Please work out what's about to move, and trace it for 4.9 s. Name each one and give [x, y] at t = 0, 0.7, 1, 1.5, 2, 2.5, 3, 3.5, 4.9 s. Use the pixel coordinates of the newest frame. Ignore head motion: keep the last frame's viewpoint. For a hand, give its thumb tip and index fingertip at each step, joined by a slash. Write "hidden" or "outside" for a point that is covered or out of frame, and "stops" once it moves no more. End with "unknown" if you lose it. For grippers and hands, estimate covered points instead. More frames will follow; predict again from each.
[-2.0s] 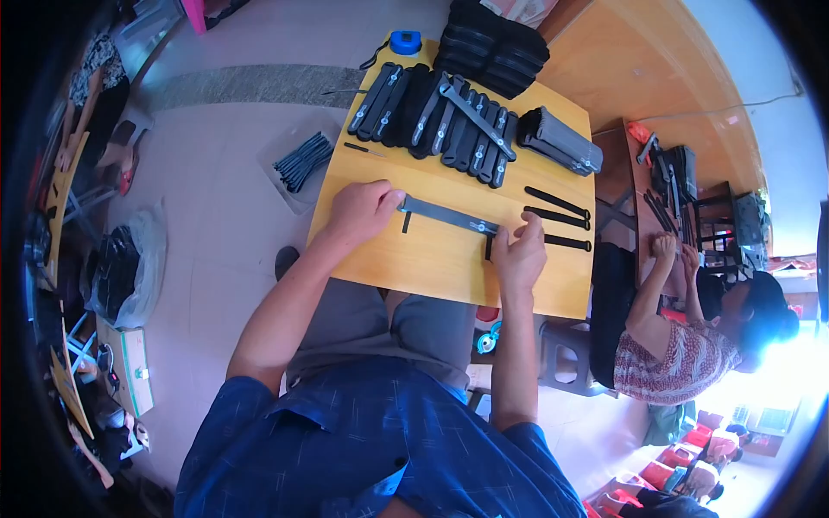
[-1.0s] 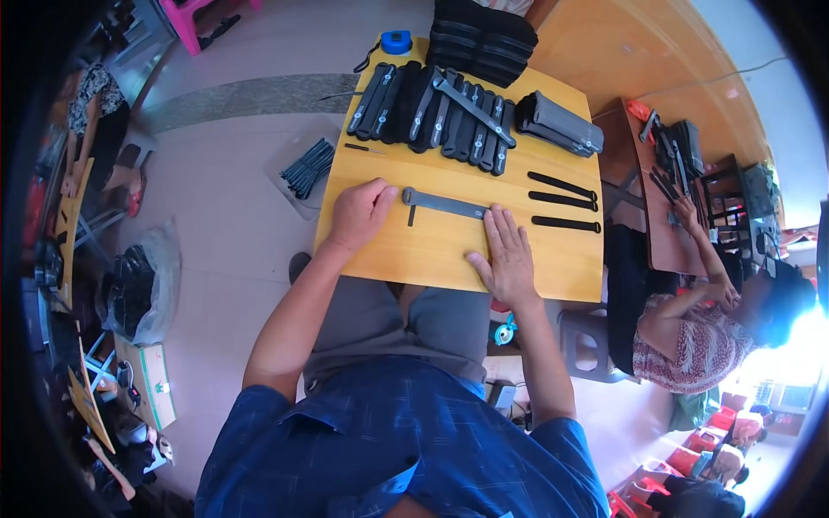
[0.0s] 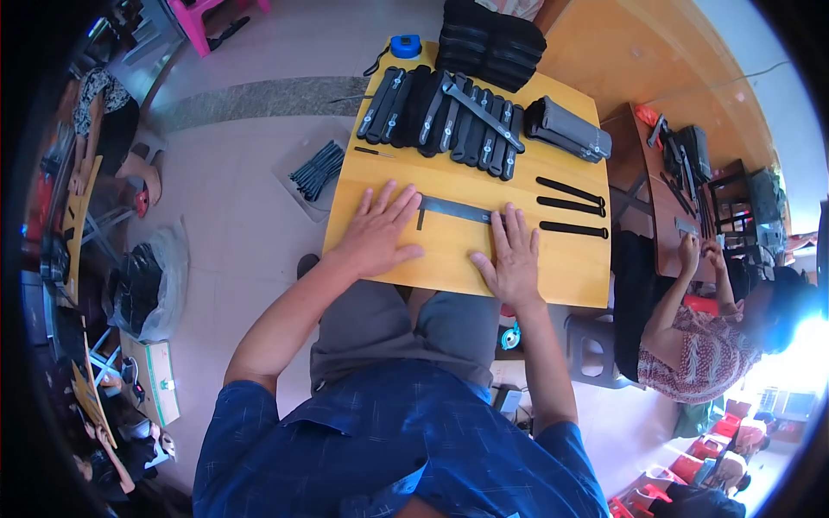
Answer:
black hook-and-loop strap with logo: [574, 229] [574, 229] [574, 229] [578, 227] [542, 288] [509, 314] [487, 268] [466, 245] [460, 216]
right hand: [471, 252]/[496, 212] [460, 252]/[481, 207] [488, 261]/[511, 218] [538, 241]/[564, 217] [506, 303]/[524, 280] [519, 299]/[521, 288] [520, 265]/[524, 257] [531, 254]/[526, 253] [517, 235]/[515, 243]

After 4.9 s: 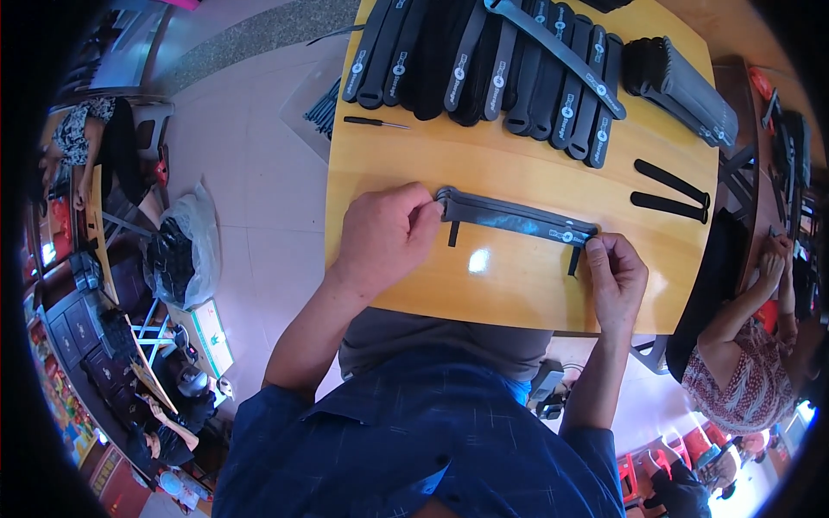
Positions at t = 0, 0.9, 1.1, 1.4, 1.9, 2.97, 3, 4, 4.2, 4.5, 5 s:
left hand: [434, 208]/[422, 220] [434, 207]/[422, 217] [434, 204]/[420, 214] [434, 205]/[421, 213] [436, 206]/[422, 218] [428, 213]/[419, 208] [430, 218]/[422, 206] [486, 264]/[482, 195] unknown
right hand: [592, 240]/[589, 248] [588, 238]/[586, 247] [588, 239]/[586, 249] [586, 239]/[584, 250] [588, 237]/[589, 249] [586, 232]/[610, 222] [586, 235]/[611, 224] [515, 265]/[552, 217] [515, 265]/[551, 216] [517, 264]/[552, 215] [479, 251]/[514, 192]

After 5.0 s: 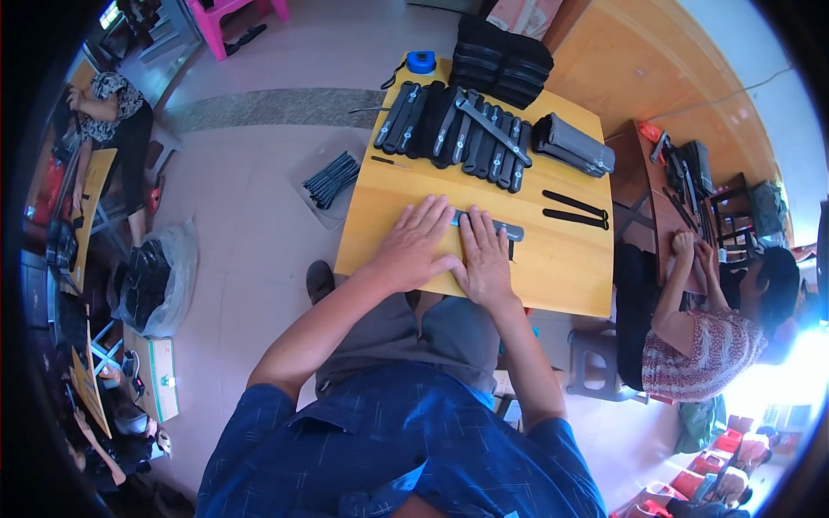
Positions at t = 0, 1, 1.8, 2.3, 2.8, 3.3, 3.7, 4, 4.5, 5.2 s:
black hook-and-loop strap with logo: [575, 218] [575, 218] [564, 283] [568, 283] [573, 289] [566, 279] [618, 366] [579, 342] [535, 324] [519, 306]
black hook-and-loop strap with logo: [574, 202] [574, 202] [574, 202] [575, 237] [588, 235] [716, 275] [587, 247] stops
left hand: [451, 260]/[444, 207] [452, 266]/[452, 212] [455, 326]/[461, 279] [533, 324]/[551, 286] [527, 328]/[547, 288] [510, 307]/[531, 271] [551, 298]/[561, 278] [514, 303]/[514, 318] [470, 284]/[462, 292] [452, 268]/[443, 276]
right hand: [445, 258]/[467, 216] [507, 252]/[538, 223] [532, 299]/[554, 281] [592, 260]/[597, 252] [594, 261]/[599, 258] [694, 298]/[693, 301] [591, 337]/[592, 336] [554, 324]/[551, 331] [529, 330]/[533, 306] [540, 315]/[540, 309]

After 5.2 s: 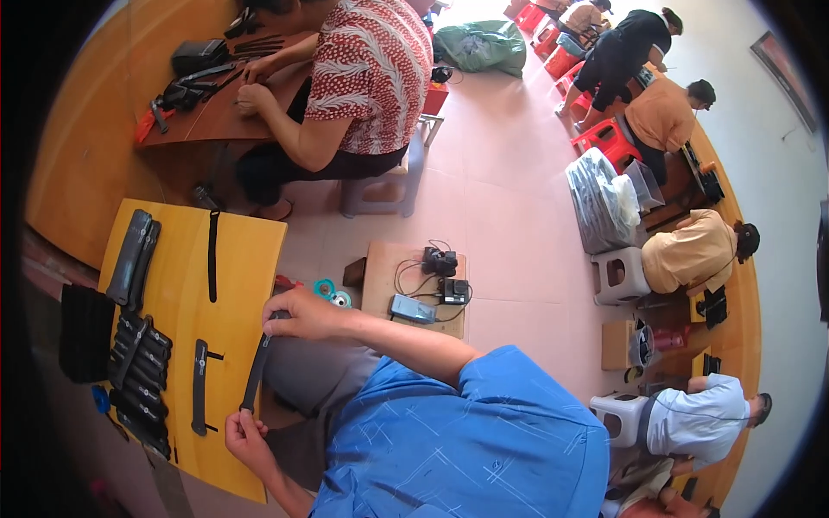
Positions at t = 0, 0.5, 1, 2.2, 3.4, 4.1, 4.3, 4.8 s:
black hook-and-loop strap with logo: [258, 363] [254, 378] [220, 393] [211, 390] stops
left hand: [241, 409]/[250, 417] [253, 426]/[258, 425] [228, 439]/[234, 441] [217, 433]/[223, 440] stops
right hand: [269, 330]/[267, 325] [265, 317]/[261, 320] [221, 337]/[230, 339] [218, 336]/[225, 334] [217, 336]/[224, 333] [218, 336]/[226, 333] [219, 336]/[226, 332] [216, 334]/[212, 321]

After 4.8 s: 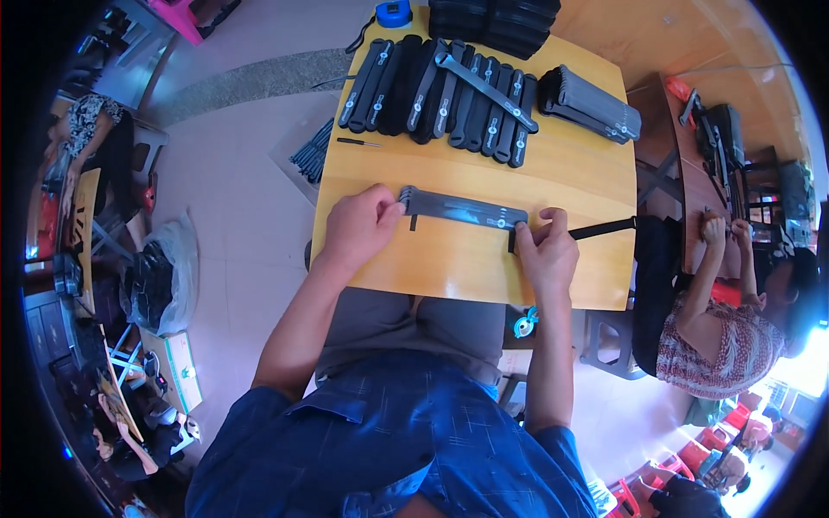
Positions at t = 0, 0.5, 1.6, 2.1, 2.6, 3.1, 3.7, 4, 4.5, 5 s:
black hook-and-loop strap with logo: [604, 228] [604, 228] [604, 228] [604, 228] [604, 228] [565, 273] [487, 332] [476, 303] [459, 255] [459, 226]
left hand: [394, 211]/[385, 211] [434, 260]/[428, 199] unknown
right hand: [525, 227]/[538, 222] [459, 253]/[487, 205] [425, 254]/[452, 202] [489, 256]/[526, 218] [522, 261]/[559, 233] [532, 310]/[533, 294] [521, 344]/[538, 326] [535, 307]/[547, 284] [527, 267]/[524, 265] [526, 238]/[523, 247]

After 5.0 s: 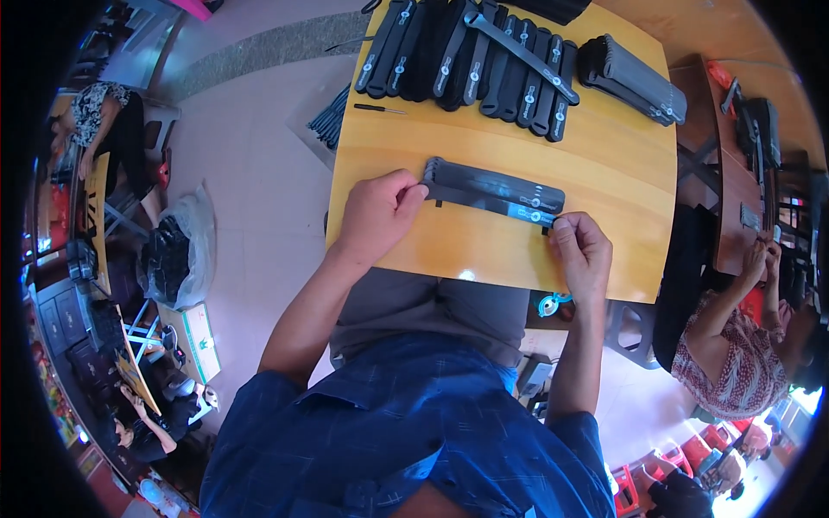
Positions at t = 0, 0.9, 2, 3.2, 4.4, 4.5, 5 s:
black hook-and-loop strap with logo: [490, 203] [493, 198] [491, 196] [491, 196] [468, 207] stops
left hand: [418, 191]/[411, 197] [424, 188]/[413, 197] [424, 187]/[411, 198] [422, 185]/[406, 195] [467, 216]/[449, 150] [480, 235]/[461, 167] [475, 226]/[458, 160]
right hand: [560, 219]/[556, 230] [561, 214]/[558, 225] [559, 214]/[558, 223] [560, 213]/[564, 224] [463, 227]/[485, 174] [477, 230]/[510, 179] [507, 218]/[555, 177]

